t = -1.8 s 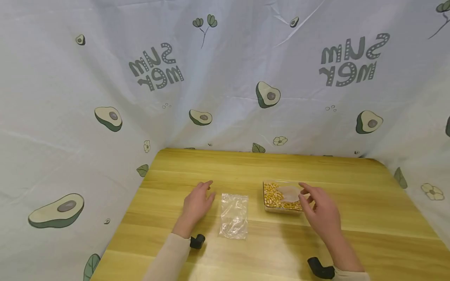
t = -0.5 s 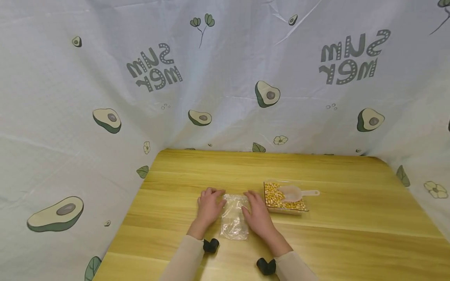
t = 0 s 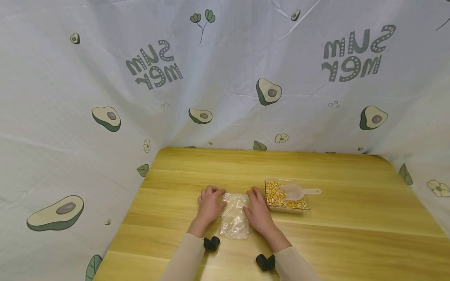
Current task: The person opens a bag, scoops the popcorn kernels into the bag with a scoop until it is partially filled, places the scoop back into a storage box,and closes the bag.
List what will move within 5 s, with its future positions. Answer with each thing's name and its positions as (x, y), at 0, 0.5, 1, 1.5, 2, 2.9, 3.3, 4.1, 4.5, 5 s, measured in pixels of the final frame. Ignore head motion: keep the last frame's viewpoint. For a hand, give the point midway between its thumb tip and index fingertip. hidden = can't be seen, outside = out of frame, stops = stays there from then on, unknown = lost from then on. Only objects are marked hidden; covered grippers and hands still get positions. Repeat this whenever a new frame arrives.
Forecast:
clear plastic zip bag: (235, 216) (235, 217) (236, 218) (235, 225) (235, 223) (240, 225) (244, 214) (251, 204) stops
left hand: (235, 198) (235, 199) (235, 202) (235, 203) (238, 199) (250, 203) (250, 192) (267, 196) stops
right hand: (255, 200) (254, 202) (254, 206) (254, 208) (253, 201) (254, 204) (262, 201) (266, 198) (264, 200) (263, 194)

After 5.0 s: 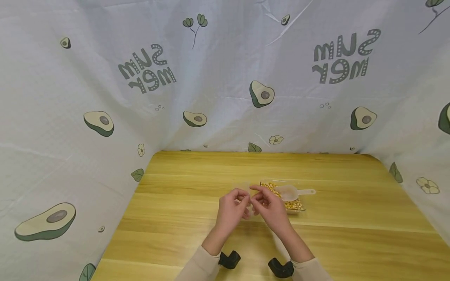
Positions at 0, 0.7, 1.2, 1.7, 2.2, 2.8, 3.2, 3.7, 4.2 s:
left hand: (259, 198) (260, 200) (259, 201) (251, 199) (246, 198) (251, 192) (258, 197) (256, 195) (252, 192)
right hand: (258, 195) (259, 201) (261, 201) (267, 198) (268, 197) (265, 198) (263, 199) stops

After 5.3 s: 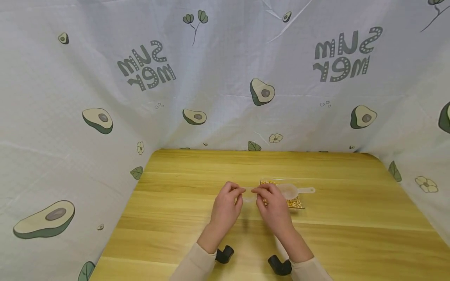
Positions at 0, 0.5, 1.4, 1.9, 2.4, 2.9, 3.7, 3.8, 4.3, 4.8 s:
right hand: (264, 195) (262, 193) (261, 191) (261, 194) (264, 195) (288, 189) (313, 192) (313, 193) (313, 197) (313, 197)

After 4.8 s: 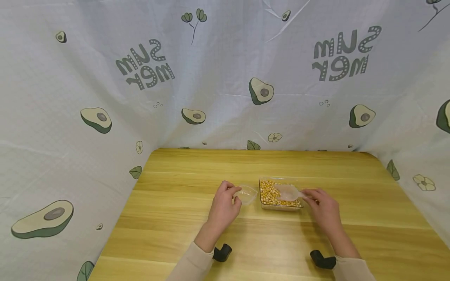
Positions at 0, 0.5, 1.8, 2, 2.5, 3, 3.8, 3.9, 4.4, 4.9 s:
translucent plastic scoop: (290, 193) (290, 193) (287, 188) (284, 185) (273, 186) (269, 188) (265, 188) (265, 188) (266, 187) (269, 187)
right hand: (312, 196) (316, 197) (315, 191) (312, 189) (302, 187) (297, 189) (292, 189) (291, 189) (292, 190) (297, 189)

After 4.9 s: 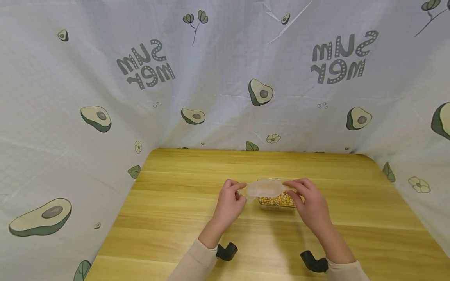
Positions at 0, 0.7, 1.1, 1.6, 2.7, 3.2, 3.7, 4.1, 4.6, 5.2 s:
translucent plastic scoop: (268, 187) (283, 185) (292, 189) (294, 192) (286, 193) (286, 193) (286, 192) (288, 192) (286, 186) (275, 185)
right hand: (295, 190) (312, 189) (321, 193) (320, 196) (307, 197) (309, 196) (310, 197) (314, 196) (313, 190) (302, 188)

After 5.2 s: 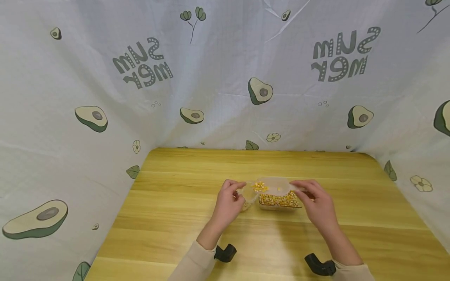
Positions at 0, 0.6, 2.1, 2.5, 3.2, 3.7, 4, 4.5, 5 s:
translucent plastic scoop: (275, 186) (270, 187) (268, 188) (271, 188) (293, 187) (299, 195) (300, 197) (298, 197) (291, 197)
right hand: (302, 188) (297, 189) (296, 189) (302, 190) (324, 190) (330, 194) (331, 195) (325, 196) (315, 197)

